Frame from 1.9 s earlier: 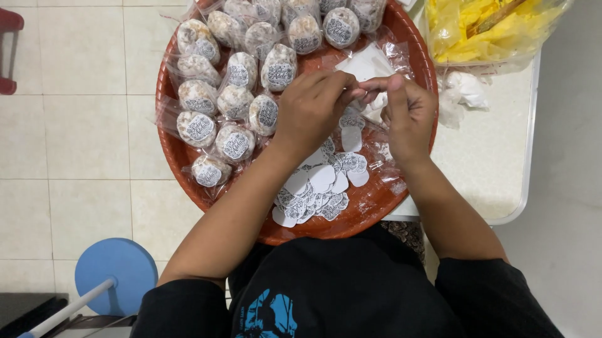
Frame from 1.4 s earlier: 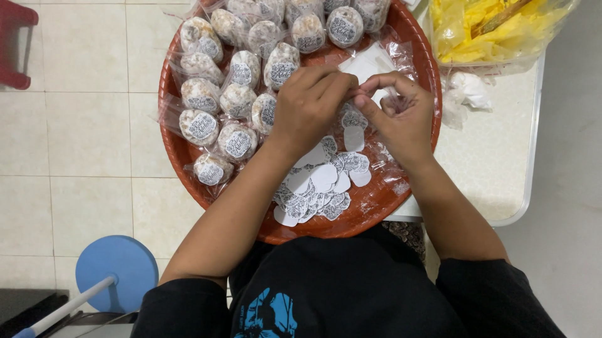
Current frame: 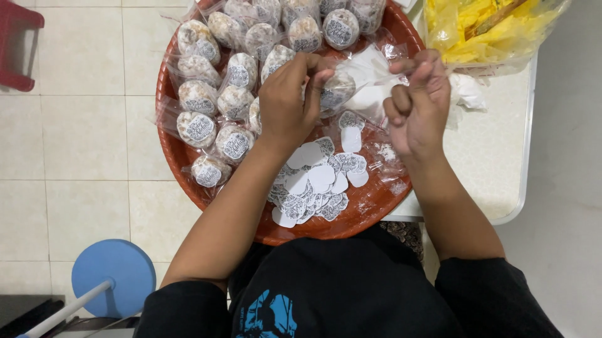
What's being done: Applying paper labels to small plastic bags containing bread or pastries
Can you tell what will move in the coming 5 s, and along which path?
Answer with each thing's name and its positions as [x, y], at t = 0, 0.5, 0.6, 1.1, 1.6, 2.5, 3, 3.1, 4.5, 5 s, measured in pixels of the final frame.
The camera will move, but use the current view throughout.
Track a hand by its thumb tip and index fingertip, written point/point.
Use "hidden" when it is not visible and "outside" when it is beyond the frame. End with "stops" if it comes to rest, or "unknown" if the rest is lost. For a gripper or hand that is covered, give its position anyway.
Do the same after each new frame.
bagged powdered pastry with label: [337, 90] [339, 92] [340, 92] [347, 92] [352, 94] [348, 92] [354, 91] [356, 91] [344, 93] [347, 69]
left hand: [329, 73]/[323, 75] [323, 67]/[321, 75] [323, 67]/[321, 76] [332, 71]/[329, 77] [336, 69]/[332, 72] [334, 72]/[341, 75] [361, 105]/[357, 69] [356, 95]/[355, 75] [342, 75]/[335, 82] [341, 72]/[331, 85]
right hand: [425, 62]/[414, 68] [420, 62]/[419, 64] [410, 64]/[412, 65] [371, 80]/[373, 78] [379, 77]/[380, 85] [371, 82]/[372, 86] [378, 80]/[379, 88] [378, 81]/[379, 88] [369, 82]/[365, 93] [371, 82]/[367, 95]

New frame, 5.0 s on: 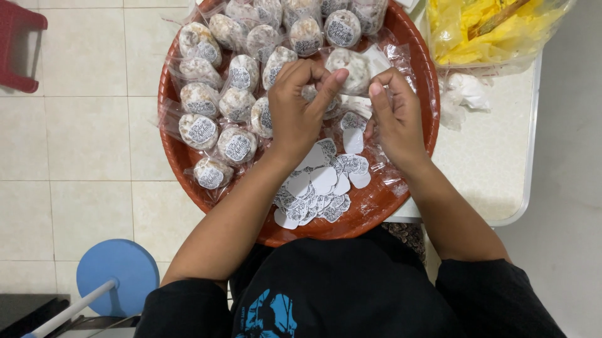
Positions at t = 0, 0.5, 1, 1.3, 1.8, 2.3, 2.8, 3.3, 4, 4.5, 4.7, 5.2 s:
bagged powdered pastry with label: [348, 71] [354, 73] [365, 72] [366, 80] [359, 84] [362, 90] [356, 88] [345, 83] [328, 67] stops
bagged powdered pastry with label: [278, 69] [278, 69] [278, 69] [278, 69] [278, 69] [278, 69] [278, 69] [278, 69] [278, 69] [278, 69] [285, 71] [339, 88]
left hand: [342, 74]/[332, 87] [343, 82]/[329, 98] [345, 87]/[335, 94] [348, 96]/[324, 95] [329, 72]/[350, 59] [351, 106]/[351, 64] [332, 83]/[355, 70] [358, 100]/[349, 66] [305, 49]/[303, 32] [272, 46]/[271, 35] [270, 44]/[274, 45] [346, 82]/[340, 72]
right hand: [372, 85]/[369, 97] [379, 91]/[377, 104] [385, 93]/[386, 108] [382, 102]/[389, 113] [374, 103]/[382, 109] [376, 92]/[377, 93] [368, 90]/[362, 86] [350, 96]/[358, 70] [368, 82]/[377, 65] [370, 80]/[377, 66] [366, 81]/[374, 66] [335, 119]/[342, 84]

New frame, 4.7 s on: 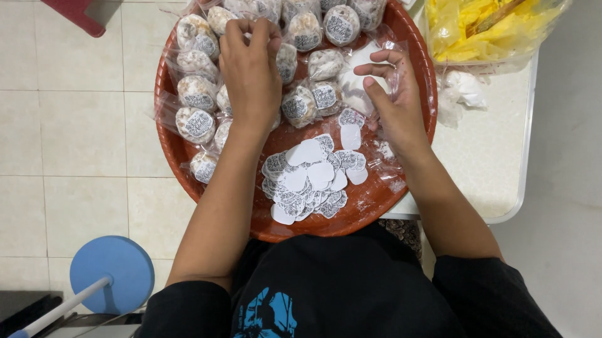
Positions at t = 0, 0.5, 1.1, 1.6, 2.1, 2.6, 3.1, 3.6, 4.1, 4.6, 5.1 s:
bagged powdered pastry with label: [283, 63] [337, 80] [354, 82] [354, 83] [343, 88] [346, 88] [346, 95] [344, 100] [346, 101] [324, 78] [337, 88]
left hand: [268, 37]/[273, 38] [344, 76]/[338, 66] [347, 74]/[349, 65] [348, 76]/[349, 71] [338, 68]/[339, 69] [346, 78]/[345, 73] [353, 82]/[354, 82] [348, 84]/[351, 85] [349, 79]/[351, 84] [307, 53]/[307, 60] [317, 56]/[316, 62]
right hand: [365, 75]/[373, 61] [333, 113]/[340, 78] [341, 103]/[350, 78] [340, 105]/[344, 78] [369, 76]/[376, 59] [390, 71]/[396, 69] [355, 86]/[361, 77] [353, 91]/[361, 97] [359, 90]/[364, 101] [452, 58]/[445, 70] [395, 64]/[396, 65]

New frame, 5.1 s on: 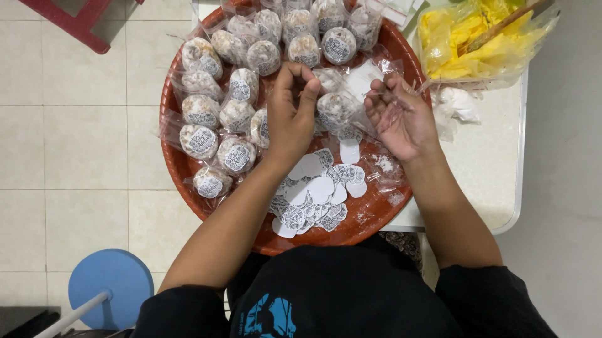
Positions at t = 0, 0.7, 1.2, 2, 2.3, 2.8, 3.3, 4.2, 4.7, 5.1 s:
bagged powdered pastry with label: [336, 112] [339, 115] [336, 111] [347, 107] [347, 107] [347, 106] [349, 104] [351, 100] [348, 93] [351, 91]
left hand: [317, 78]/[316, 84] [320, 81]/[319, 87] [314, 79]/[311, 83] [327, 85]/[331, 81] [326, 85]/[327, 91] [321, 86]/[325, 95] [325, 86]/[326, 94] [325, 88]/[321, 104] [331, 87]/[320, 106] [324, 90]/[323, 109]
right hand: [391, 83]/[392, 84] [410, 71]/[392, 92] [362, 104]/[365, 98] [369, 92]/[372, 94] [378, 92]/[373, 96] [373, 94]/[371, 90] [384, 88]/[374, 100] [380, 94]/[375, 92] [378, 92]/[374, 103] [383, 94]/[374, 106]

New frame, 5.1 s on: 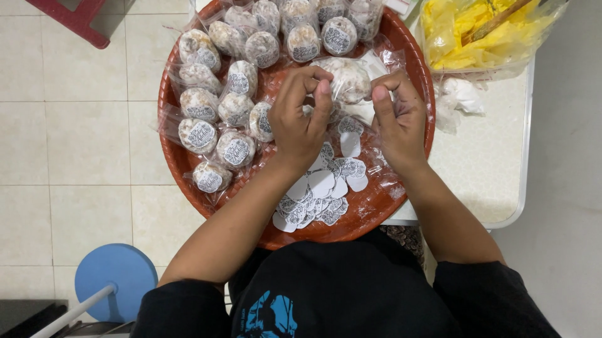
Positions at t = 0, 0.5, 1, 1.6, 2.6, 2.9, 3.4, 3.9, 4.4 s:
bagged powdered pastry with label: [350, 83] [352, 73] [359, 76] [255, 52] hidden hidden [276, 87] stops
bagged powdered pastry with label: [303, 42] [303, 42] [303, 42] [303, 42] [305, 46] [325, 51] [358, 99] [354, 100] [349, 105]
left hand: [322, 82]/[322, 101] [331, 86]/[325, 95] [325, 78]/[329, 51] [275, 70]/[250, 39] [276, 79]/[306, 48] [312, 70]/[329, 74] [356, 94]/[333, 45] [345, 87]/[344, 88] [354, 98]/[350, 93]
right hand: [383, 86]/[374, 98] [374, 92]/[380, 105] [378, 97]/[388, 106] [378, 81]/[386, 90] [367, 88]/[376, 95] [360, 95]/[368, 69] [348, 114]/[355, 84] [343, 115]/[356, 85] [378, 90]/[370, 90]

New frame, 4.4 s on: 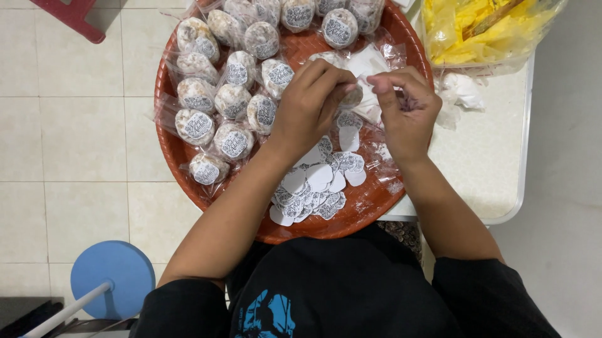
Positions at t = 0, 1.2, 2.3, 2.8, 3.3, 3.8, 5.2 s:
bagged powdered pastry with label: [349, 95] [348, 96] [344, 96] [345, 96] [352, 88] [353, 83] [360, 71]
left hand: [355, 88]/[351, 83] [350, 88]/[343, 89] [331, 70]/[327, 77] [331, 72]/[330, 76] [332, 68]/[328, 71] [333, 68]/[335, 78] [338, 82]/[327, 67]
right hand: [379, 80]/[370, 80] [361, 93]/[365, 101] [357, 85]/[366, 87] [370, 84]/[375, 90] [385, 74]/[381, 88] [381, 73]/[378, 89] [372, 93]/[385, 105]

